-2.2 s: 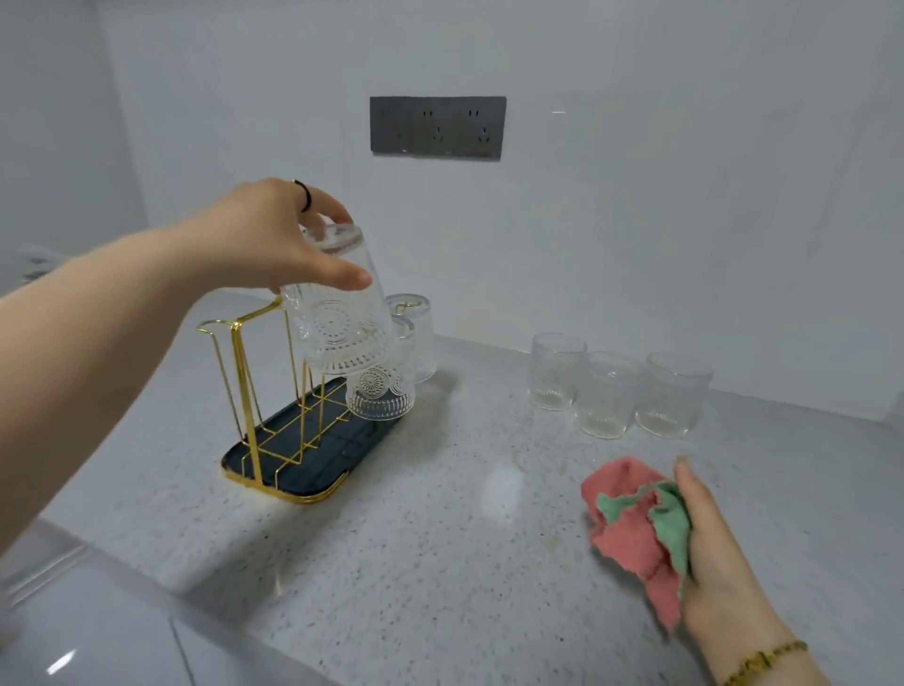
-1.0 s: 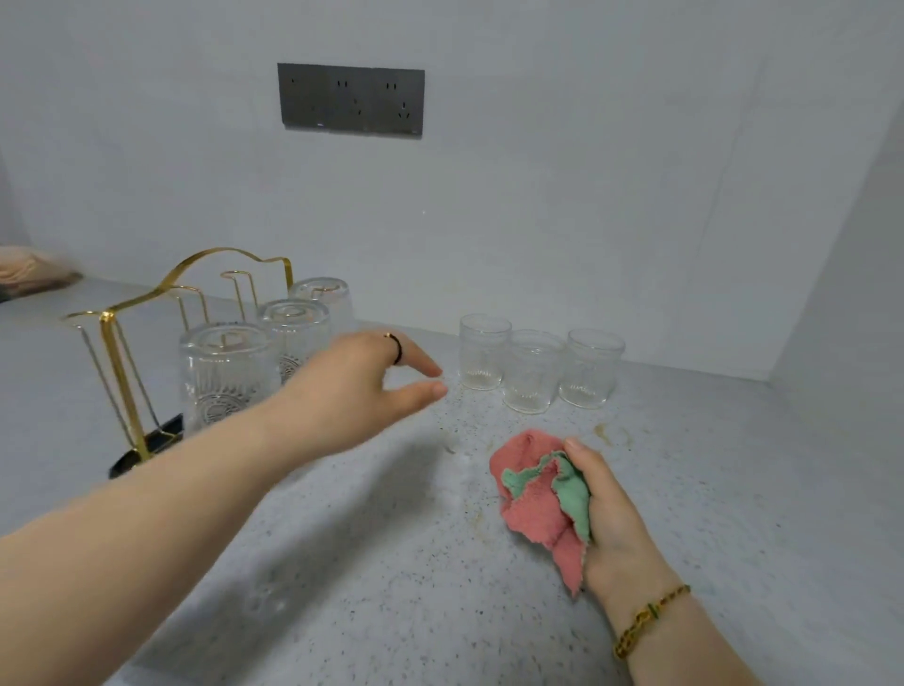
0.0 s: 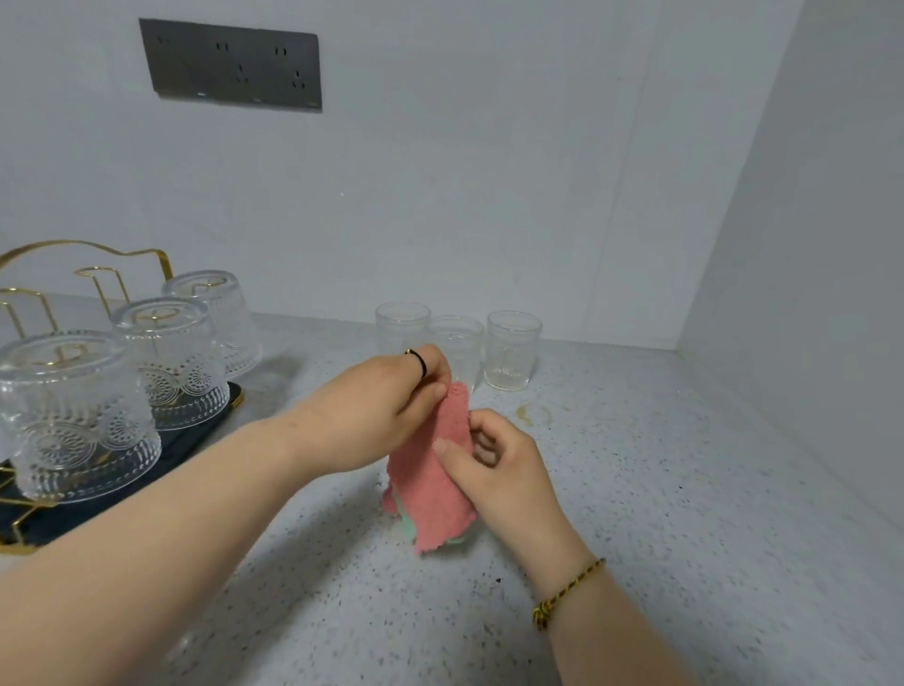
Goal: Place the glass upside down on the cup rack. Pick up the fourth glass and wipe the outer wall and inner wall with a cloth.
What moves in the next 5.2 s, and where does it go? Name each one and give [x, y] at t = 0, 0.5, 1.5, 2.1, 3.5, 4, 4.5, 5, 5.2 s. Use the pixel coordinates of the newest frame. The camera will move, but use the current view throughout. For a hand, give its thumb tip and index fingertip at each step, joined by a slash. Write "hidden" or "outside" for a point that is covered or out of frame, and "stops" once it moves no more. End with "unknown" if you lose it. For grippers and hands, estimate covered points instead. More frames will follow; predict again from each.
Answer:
clear embossed drinking glass: [455, 351] [455, 351] [448, 362] [465, 441] [440, 436] [433, 429] [458, 423] [448, 424] [439, 406]
pink and green cloth: [429, 471] [517, 495] [576, 447] [537, 446] [473, 449] [468, 454] [496, 464] [484, 445] [487, 463]
left hand: [453, 375]/[451, 396] [476, 400]/[478, 414] [475, 368]/[421, 352] [476, 441]/[495, 442] [480, 450]/[476, 452] [453, 434]/[473, 450] [449, 401]/[462, 419] [473, 438]/[485, 457] [455, 417]/[483, 423]
right hand: [425, 445]/[433, 447] [492, 441]/[483, 444] [575, 418]/[573, 431] [519, 414]/[523, 415] [464, 445]/[468, 384] [460, 450]/[467, 383] [489, 427]/[491, 374] [470, 421]/[486, 354] [482, 419]/[474, 366]

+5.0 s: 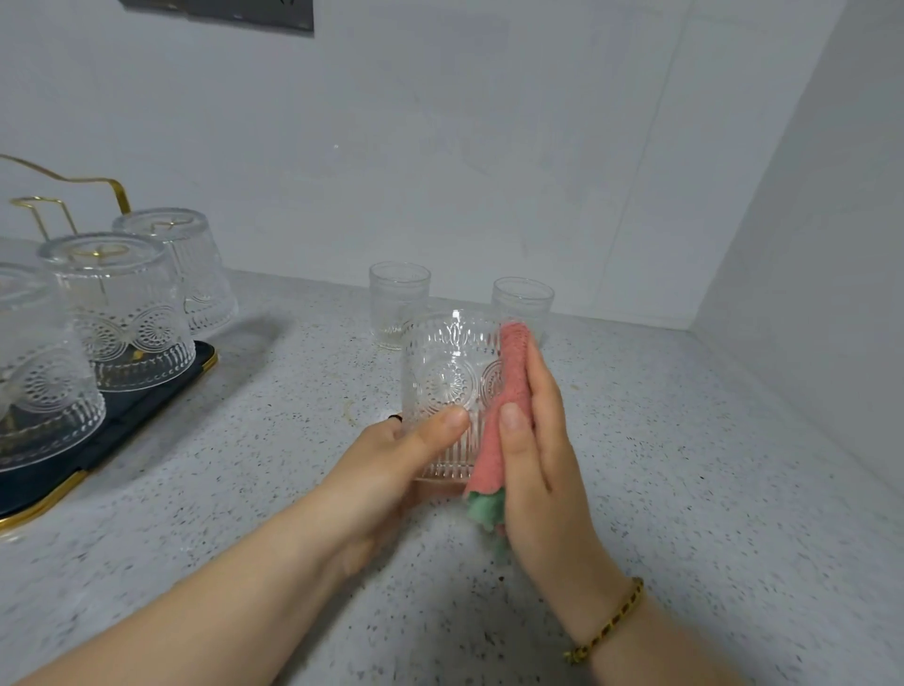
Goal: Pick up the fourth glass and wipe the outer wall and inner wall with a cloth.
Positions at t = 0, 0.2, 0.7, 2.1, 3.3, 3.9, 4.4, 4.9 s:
clear embossed drinking glass: [452, 396] [444, 373] [446, 378] [443, 376] [457, 384] [442, 385] [469, 394] [474, 375]
pink and green cloth: [499, 424] [500, 446] [501, 445] [490, 442] [508, 438] [482, 408] [537, 381] [534, 398]
left hand: [483, 415]/[493, 437] [467, 388]/[495, 398] [452, 382]/[492, 420] [463, 399]/[488, 406] [470, 407]/[494, 398] [474, 395]/[494, 425] [482, 450]/[518, 431] [481, 406]/[477, 397]
right hand: [484, 393]/[504, 313] [497, 392]/[488, 327] [501, 396]/[493, 329] [495, 405]/[483, 336] [499, 395]/[502, 399] [462, 415]/[464, 350] [512, 398]/[521, 318] [502, 394]/[529, 335]

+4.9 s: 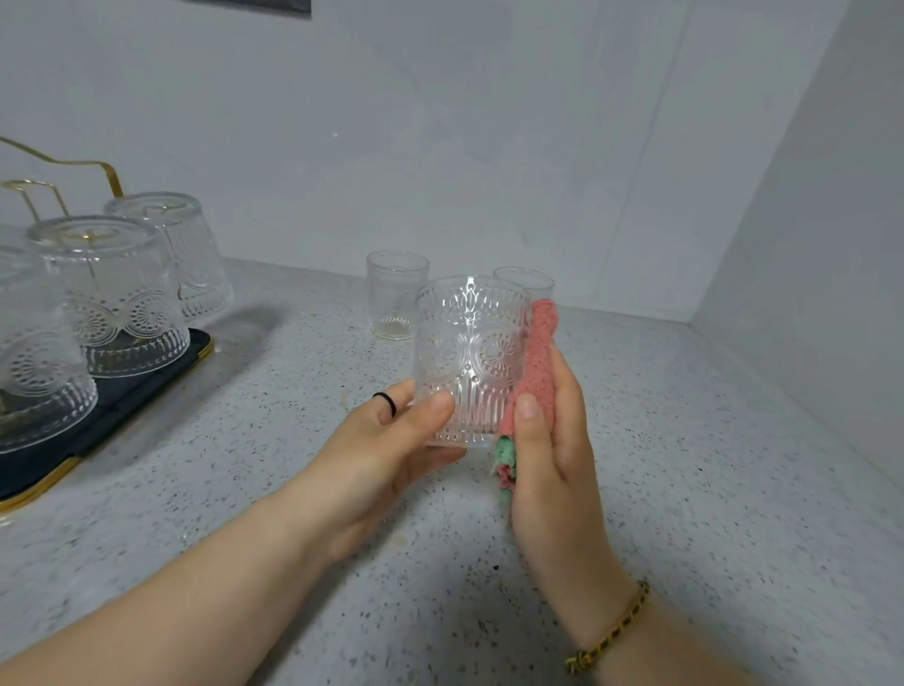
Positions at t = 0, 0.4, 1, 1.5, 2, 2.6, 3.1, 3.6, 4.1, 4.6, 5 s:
clear embossed drinking glass: [469, 362] [458, 373] [473, 384] [452, 363] [455, 374] [445, 364] [486, 407] [479, 432] [475, 469] [473, 455] [486, 453]
pink and green cloth: [530, 386] [514, 374] [540, 371] [510, 392] [516, 404] [498, 409] [586, 374] [531, 434] [486, 484] [471, 461] [496, 460]
left hand: [475, 393]/[474, 386] [487, 418]/[500, 417] [476, 437]/[511, 423] [458, 379]/[447, 385] [451, 407]/[480, 395] [442, 378]/[476, 368] [467, 484]/[502, 440] [453, 478]/[480, 430] [456, 461]/[494, 464] [469, 422]/[467, 422] [445, 456]/[462, 387]
right hand: [497, 381]/[525, 323] [498, 393]/[507, 325] [510, 372]/[534, 307] [488, 394]/[509, 325] [498, 390]/[498, 331] [472, 398]/[486, 334] [579, 366]/[588, 318] [576, 350]/[526, 485] [460, 547]/[425, 486] [439, 533]/[406, 435] [492, 463]/[466, 434]

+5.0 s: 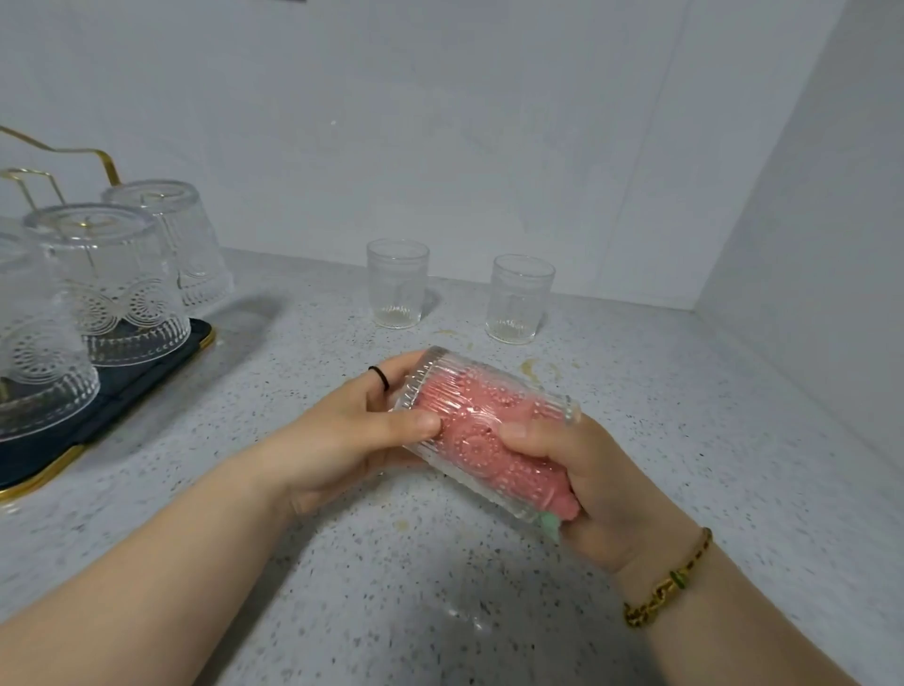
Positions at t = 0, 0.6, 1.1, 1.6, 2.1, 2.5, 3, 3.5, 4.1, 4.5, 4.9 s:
clear embossed drinking glass: [487, 437] [481, 440] [480, 442] [490, 431] [488, 434] [475, 430] [466, 445] [465, 439] [399, 323] [437, 389] [414, 352]
pink and green cloth: [497, 443] [491, 449] [493, 452] [501, 442] [498, 443] [475, 427] [465, 446] [462, 452] [513, 434] [527, 402] [504, 441]
left hand: [446, 438]/[463, 373] [455, 439]/[455, 401] [437, 441]/[458, 364] [447, 447]/[462, 354] [445, 455]/[463, 353] [468, 391]/[474, 410] [455, 372]/[466, 410] [429, 387]/[462, 424] [358, 309]/[376, 314] [475, 424]/[463, 397] [473, 421]/[439, 351]
right hand: [492, 446]/[467, 417] [453, 471]/[412, 412] [520, 489]/[453, 442] [525, 474]/[455, 416] [510, 471]/[505, 466] [447, 501]/[428, 428] [435, 511]/[418, 444] [436, 541]/[420, 432] [505, 391]/[499, 380] [516, 376]/[504, 357] [498, 389]/[465, 374]

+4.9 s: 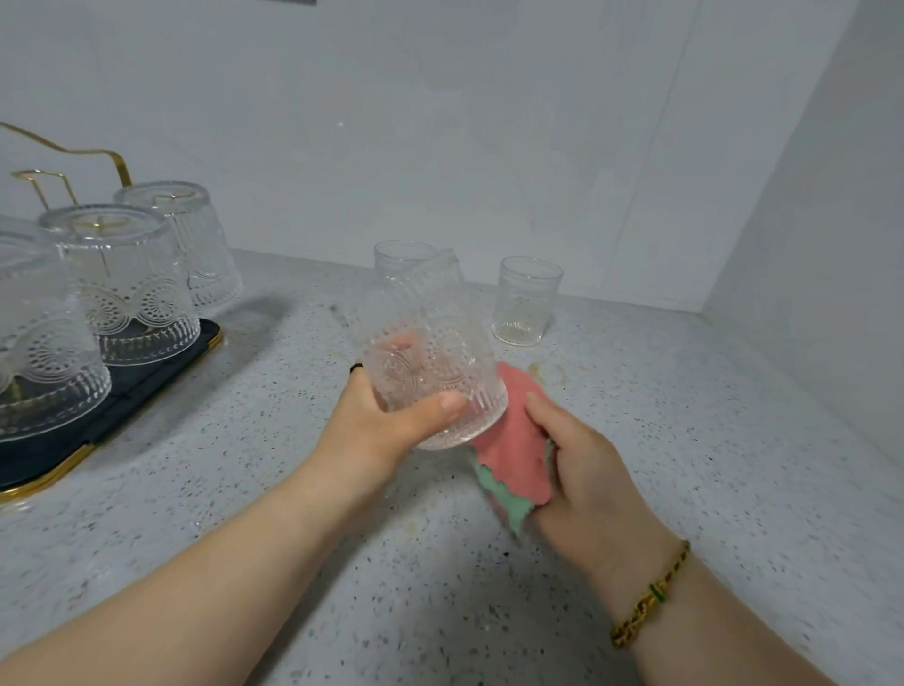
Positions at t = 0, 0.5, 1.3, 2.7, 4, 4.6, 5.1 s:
clear embossed drinking glass: [424, 354] [401, 339] [426, 356] [454, 385] [474, 407] [474, 384] [481, 380]
pink and green cloth: [513, 443] [507, 437] [508, 458] [519, 394] [533, 424] [528, 416] [534, 416]
left hand: [483, 423]/[448, 352] [475, 395]/[411, 328] [486, 430]/[433, 351] [476, 456]/[444, 358] [448, 361]/[508, 438] [487, 418]/[468, 361] [492, 432]/[440, 334]
right hand: [507, 391]/[474, 375] [520, 386]/[482, 385] [504, 391]/[459, 389] [540, 379]/[489, 347] [510, 401]/[523, 430] [509, 392]/[512, 413] [514, 378]/[518, 398]

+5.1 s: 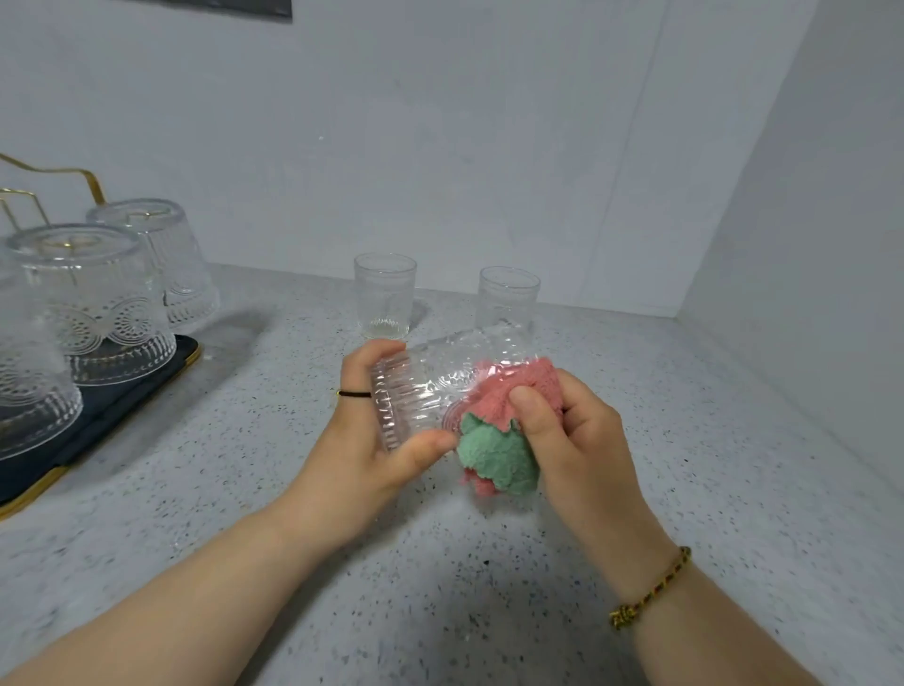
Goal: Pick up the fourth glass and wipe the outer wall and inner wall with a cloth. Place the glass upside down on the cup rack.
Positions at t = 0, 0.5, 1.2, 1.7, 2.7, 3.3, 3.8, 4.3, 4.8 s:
clear embossed drinking glass: [455, 390] [451, 388] [453, 401] [444, 412] [450, 409] [442, 410] [386, 387] outside hidden
pink and green cloth: [507, 424] [502, 426] [494, 439] [493, 433] [491, 433] [500, 438] [502, 437] [348, 385] [324, 424]
left hand: [465, 442]/[415, 346] [445, 426]/[415, 355] [398, 356]/[465, 391] [423, 369]/[468, 398] [418, 380]/[467, 399] [459, 390]/[426, 368] [423, 435]/[351, 318] outside unknown
right hand: [486, 388]/[492, 407] [503, 399]/[487, 409] [494, 400]/[488, 424] [484, 398]/[481, 419] [475, 390]/[487, 423] [501, 382]/[481, 410] [490, 364]/[470, 383] [364, 330]/[316, 335] [330, 366]/[313, 379]

